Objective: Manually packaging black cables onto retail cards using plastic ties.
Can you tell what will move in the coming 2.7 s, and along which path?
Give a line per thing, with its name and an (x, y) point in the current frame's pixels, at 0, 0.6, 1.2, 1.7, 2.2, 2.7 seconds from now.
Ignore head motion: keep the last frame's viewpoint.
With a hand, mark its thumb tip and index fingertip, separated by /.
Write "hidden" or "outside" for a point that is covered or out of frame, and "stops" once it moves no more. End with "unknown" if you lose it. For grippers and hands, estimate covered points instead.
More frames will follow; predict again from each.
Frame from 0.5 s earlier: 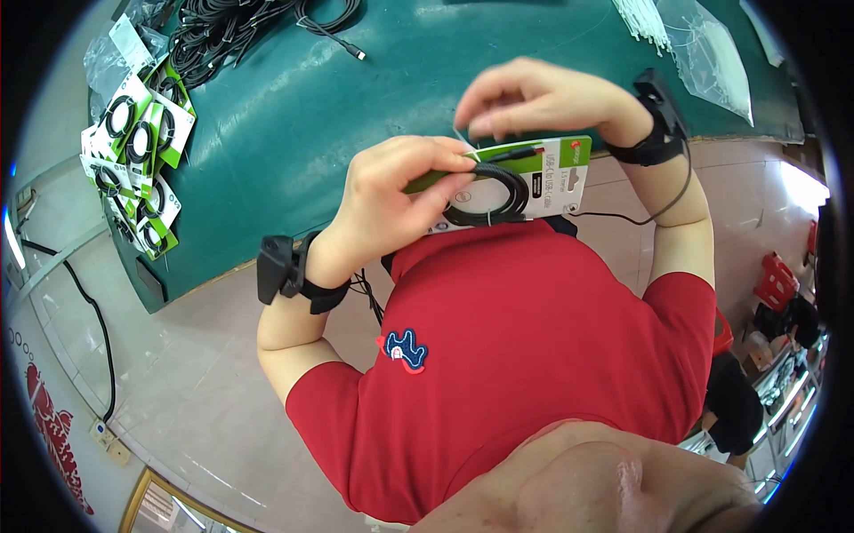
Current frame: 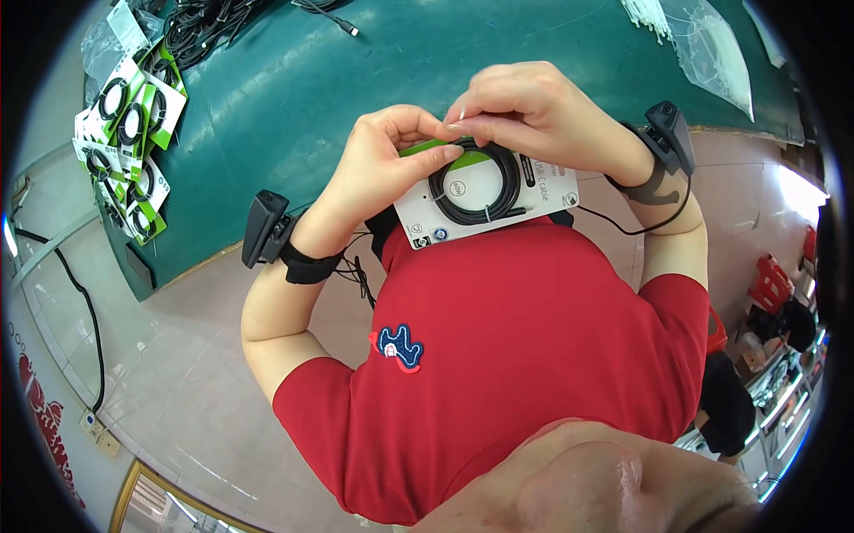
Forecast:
green and white retail card with coiled black cable: (483, 188) (467, 173) (469, 194) stops
white plastic zip tie: (462, 119) (467, 128) (469, 145) stops
left hand: (456, 152)/(452, 140) (437, 136)/(432, 126) (449, 161)/(443, 151) (451, 165)/(448, 155) stops
right hand: (469, 130)/(457, 125) (487, 141)/(473, 120) (487, 162)/(483, 155) (475, 159)/(474, 150) stops

